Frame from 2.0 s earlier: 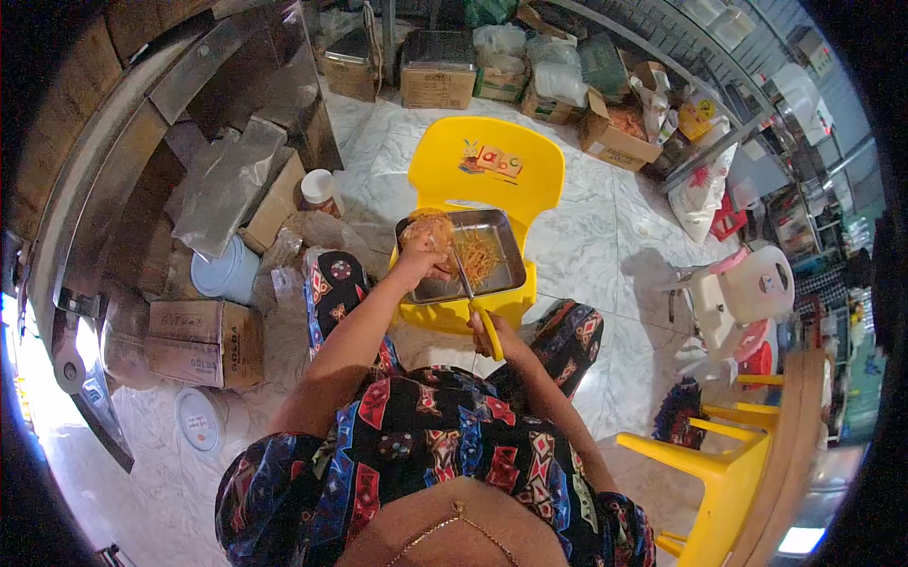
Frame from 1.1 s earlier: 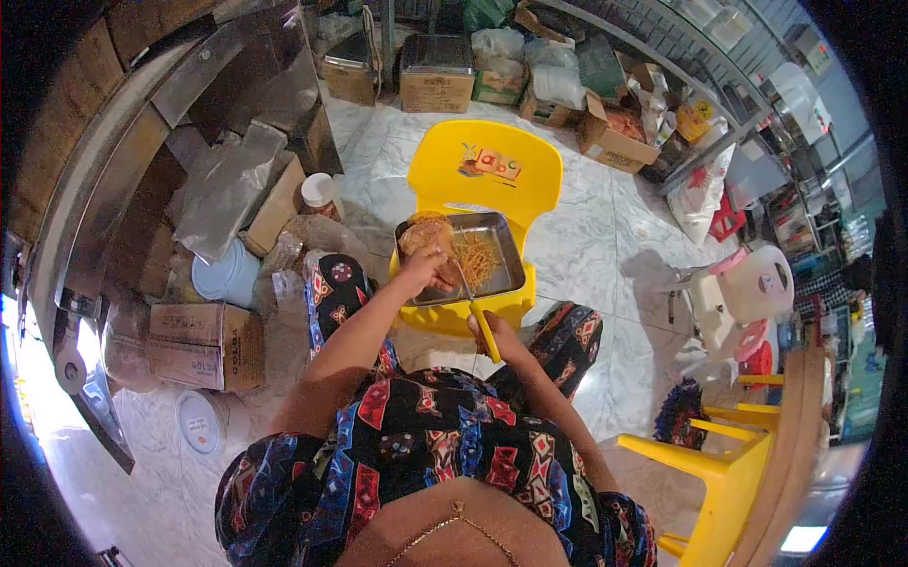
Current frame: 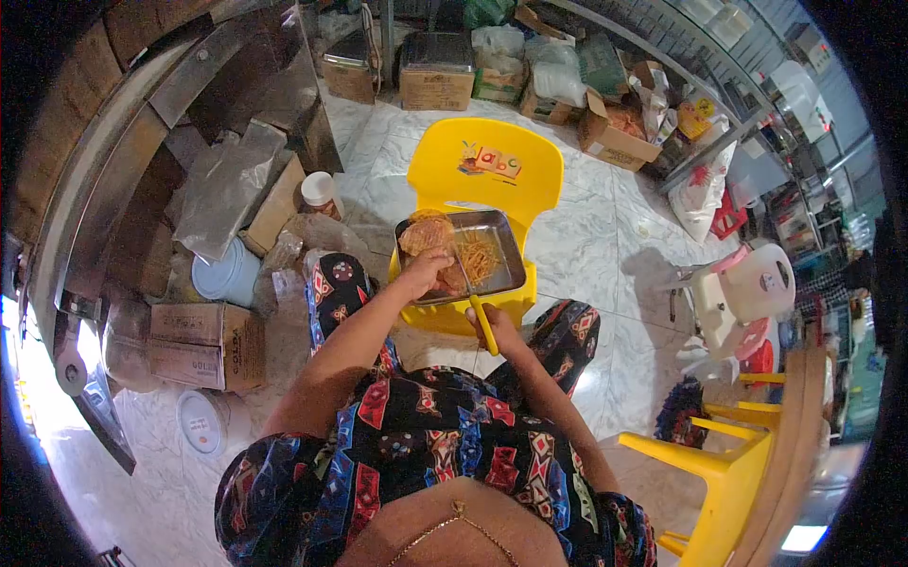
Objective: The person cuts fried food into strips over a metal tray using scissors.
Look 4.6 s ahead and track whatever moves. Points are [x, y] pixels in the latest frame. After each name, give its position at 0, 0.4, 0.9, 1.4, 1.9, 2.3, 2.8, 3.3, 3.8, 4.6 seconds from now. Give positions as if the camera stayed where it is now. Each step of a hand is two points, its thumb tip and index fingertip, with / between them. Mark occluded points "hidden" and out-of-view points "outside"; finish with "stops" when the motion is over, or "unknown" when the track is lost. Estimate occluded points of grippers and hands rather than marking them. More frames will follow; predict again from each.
orange-brown piece of fried food: [451, 278] [457, 283] [442, 265] [441, 263] [442, 261] [449, 272] [454, 282] [457, 290] [444, 267] [442, 267]
left hand: [452, 261]/[457, 257] [456, 266]/[461, 265] [439, 254]/[438, 237] [443, 258]/[440, 235] [439, 246]/[441, 240] [446, 255]/[452, 253] [454, 268]/[461, 266] [458, 274]/[463, 273] [444, 253]/[447, 251] [441, 251]/[443, 246]

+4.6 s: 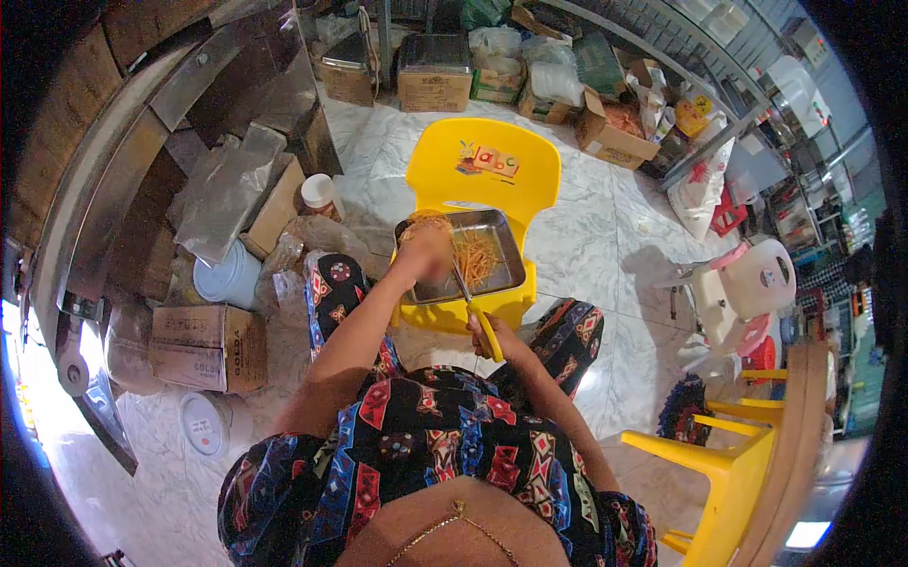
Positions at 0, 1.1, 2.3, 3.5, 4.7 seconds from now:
orange-brown piece of fried food: [441, 266] [443, 265] [454, 280] [441, 261] [450, 276]
left hand: [440, 250]/[442, 246] [441, 253]/[446, 256] [451, 262]/[455, 267] [435, 245]/[439, 240] [446, 257]/[452, 255]

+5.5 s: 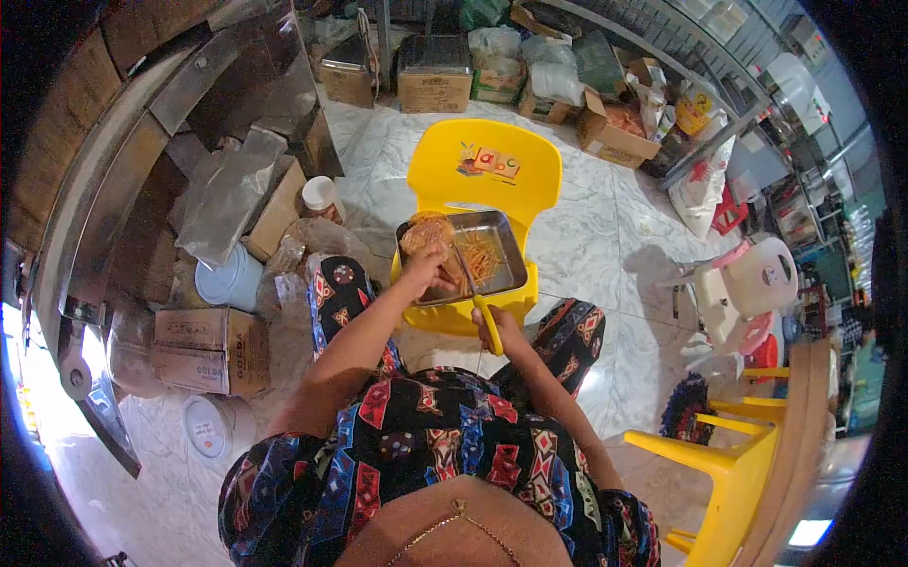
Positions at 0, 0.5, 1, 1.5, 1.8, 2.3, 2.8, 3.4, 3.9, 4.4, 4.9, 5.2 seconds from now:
left hand: [445, 254]/[451, 255] [433, 242]/[436, 238] [436, 244]/[439, 242] [436, 246]/[441, 242] [435, 246]/[439, 241] [444, 256]/[450, 258] [444, 255]/[447, 257] [452, 262]/[454, 266] [454, 265]/[458, 270] [434, 245]/[441, 244] stops

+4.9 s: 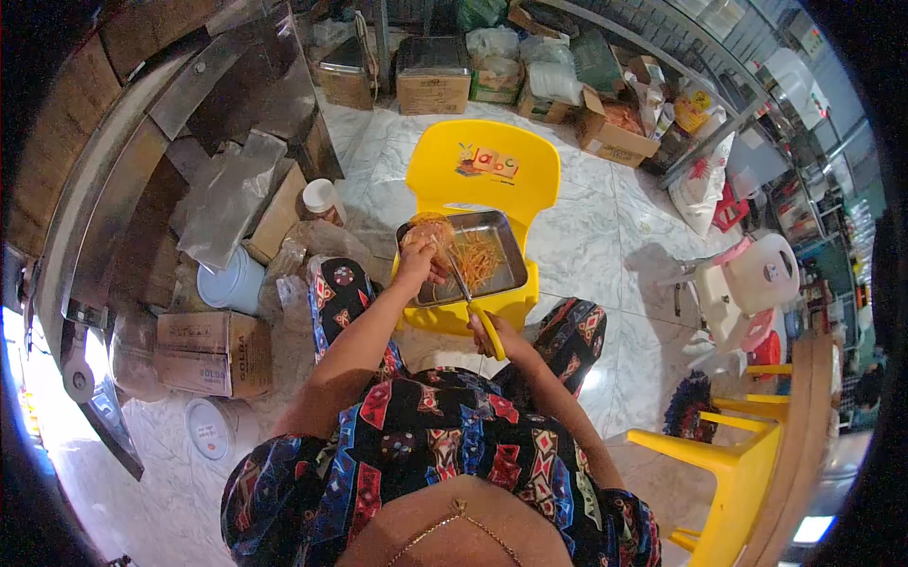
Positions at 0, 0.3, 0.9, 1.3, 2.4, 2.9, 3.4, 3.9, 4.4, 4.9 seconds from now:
orange-brown piece of fried food: [440, 262] [443, 265] [443, 265] [443, 267] [455, 283] [461, 290] [446, 267] stops
left hand: [433, 245]/[439, 244] [435, 246]/[441, 243] [437, 248]/[443, 245] [435, 250]/[438, 243] [452, 265]/[457, 271] [459, 270]/[462, 278] [442, 251]/[446, 252] [439, 249]/[442, 251] [444, 252]/[446, 252] [444, 254]/[448, 257]

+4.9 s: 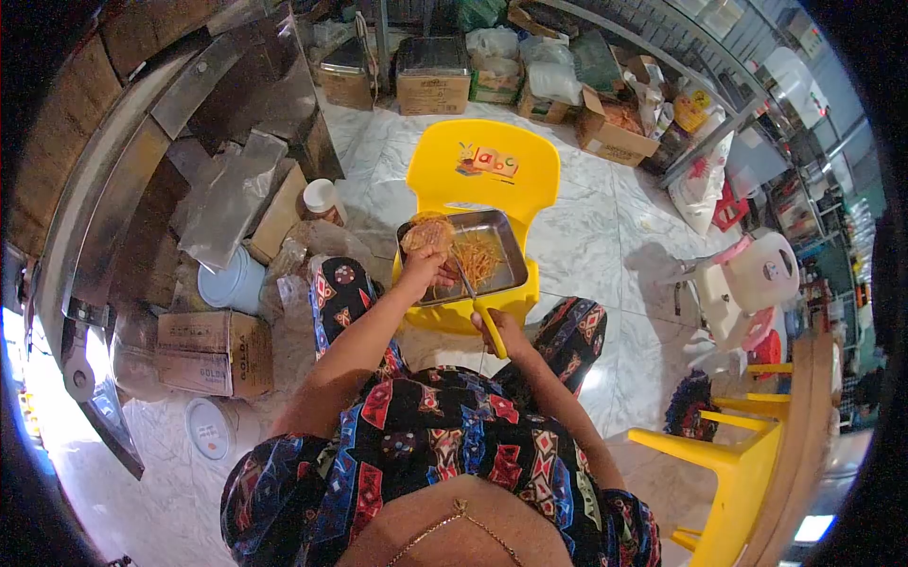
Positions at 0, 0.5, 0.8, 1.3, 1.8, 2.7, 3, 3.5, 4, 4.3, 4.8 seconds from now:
orange-brown piece of fried food: [448, 268] [451, 275] [449, 273] [455, 280] [460, 285] [446, 266] [444, 267] [452, 275] [454, 279] [458, 283] [446, 266]
left hand: [445, 253]/[449, 256] [450, 261]/[453, 264] [449, 261]/[453, 265] [453, 264]/[457, 270] [458, 269]/[460, 275] [443, 250]/[449, 255] [441, 250]/[447, 253] [450, 259]/[456, 263] [454, 262]/[458, 266] [458, 266]/[463, 272] [443, 251]/[449, 254]

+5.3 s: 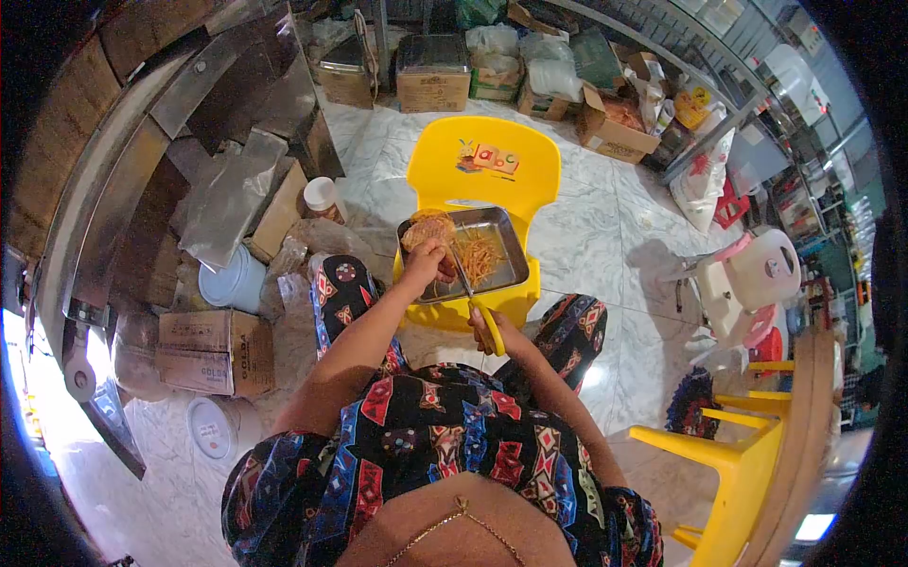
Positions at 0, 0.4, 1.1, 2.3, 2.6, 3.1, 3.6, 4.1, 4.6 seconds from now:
orange-brown piece of fried food: [447, 264] [448, 265] [452, 273] [453, 267] [451, 265] [451, 265] [450, 265] [456, 275] [458, 279]
left hand: [443, 248]/[448, 253] [444, 248]/[451, 252] [449, 253]/[455, 258] [450, 253]/[455, 259] [447, 249]/[452, 251] [447, 249]/[451, 253] [446, 249]/[452, 251] [457, 259]/[460, 264] [459, 261]/[459, 266]

